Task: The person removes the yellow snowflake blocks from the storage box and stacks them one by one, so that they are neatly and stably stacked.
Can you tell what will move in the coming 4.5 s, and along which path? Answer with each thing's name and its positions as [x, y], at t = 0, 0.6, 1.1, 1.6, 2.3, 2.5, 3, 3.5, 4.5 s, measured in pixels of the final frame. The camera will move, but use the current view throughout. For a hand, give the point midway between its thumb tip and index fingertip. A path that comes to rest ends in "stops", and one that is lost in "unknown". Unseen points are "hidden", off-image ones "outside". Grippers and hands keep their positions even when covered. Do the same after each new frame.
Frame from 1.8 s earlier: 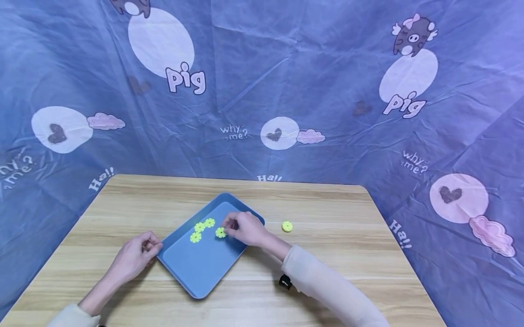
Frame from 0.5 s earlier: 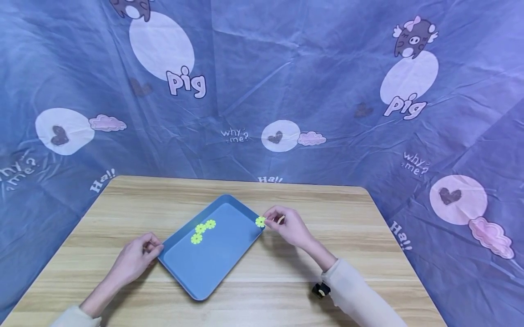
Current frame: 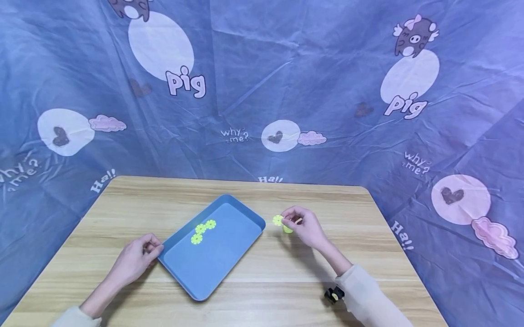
yellow snowflake block: [278, 220] [289, 220] [289, 224] stops
right hand: [286, 222] [298, 222] [298, 225] [298, 228] [298, 229] [299, 228] [286, 223] [260, 222] [223, 226]

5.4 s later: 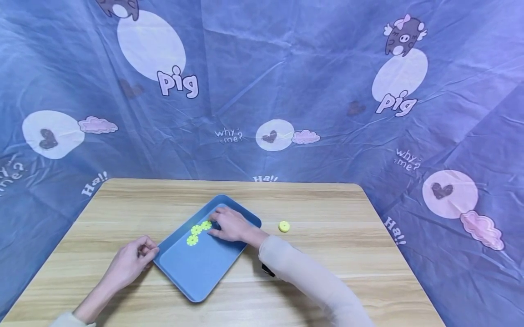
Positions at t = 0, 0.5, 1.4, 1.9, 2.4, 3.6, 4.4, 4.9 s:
yellow snowflake block: [206, 225] [206, 225] [207, 229] [209, 229] [209, 230] [231, 223] [261, 217] [279, 218]
right hand: [210, 227] [208, 226] [210, 232] [211, 231] [212, 229] [236, 223] [269, 218] [287, 220]

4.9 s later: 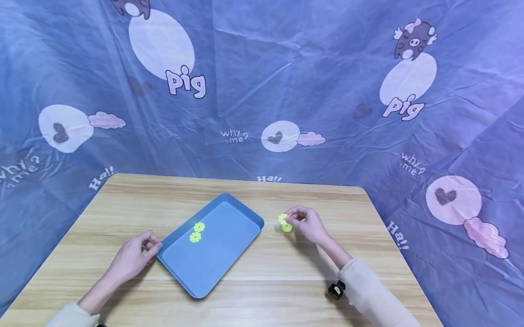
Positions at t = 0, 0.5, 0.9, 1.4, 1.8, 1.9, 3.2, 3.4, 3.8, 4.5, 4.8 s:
right hand: [291, 220] [295, 223] [296, 224] [297, 226] [296, 224] [294, 223] [234, 226] [225, 227] [215, 231] [207, 231] [204, 232]

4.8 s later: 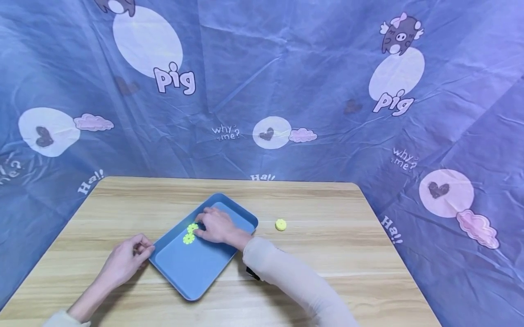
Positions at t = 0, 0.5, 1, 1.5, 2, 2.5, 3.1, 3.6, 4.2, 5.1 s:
yellow snowflake block: [193, 228] [193, 228] [195, 225] [196, 227] [202, 229] [216, 226] [245, 223] [267, 217] [281, 220] [281, 223]
right hand: [197, 229] [196, 230] [199, 227] [202, 226] [208, 228] [223, 225] [253, 223] [275, 218] [291, 222] [290, 224]

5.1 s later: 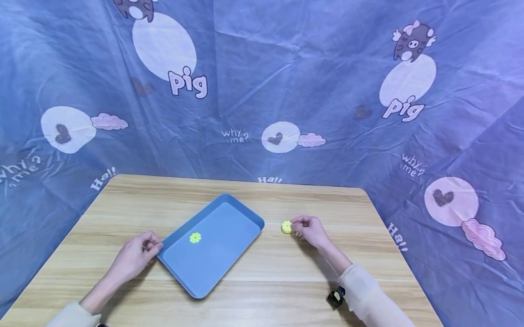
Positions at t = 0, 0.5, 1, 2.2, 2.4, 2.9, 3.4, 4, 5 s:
left hand: [162, 249] [162, 249] [162, 249] [163, 258] [163, 258] [164, 259] [164, 259] [165, 261] [164, 255]
right hand: [296, 227] [297, 226] [286, 222] [232, 238] [224, 240] [210, 245] [202, 246] [201, 249] [208, 241]

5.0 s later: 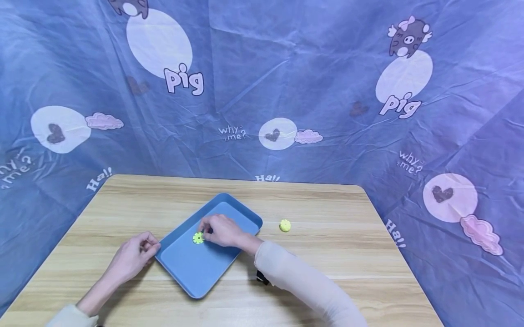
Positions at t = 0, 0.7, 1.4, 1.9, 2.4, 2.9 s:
yellow snowflake block: [198, 238] [213, 227] [242, 225] [266, 218] [281, 219] hidden
right hand: [205, 236] [219, 227] [249, 225] [275, 219] [290, 220] unknown

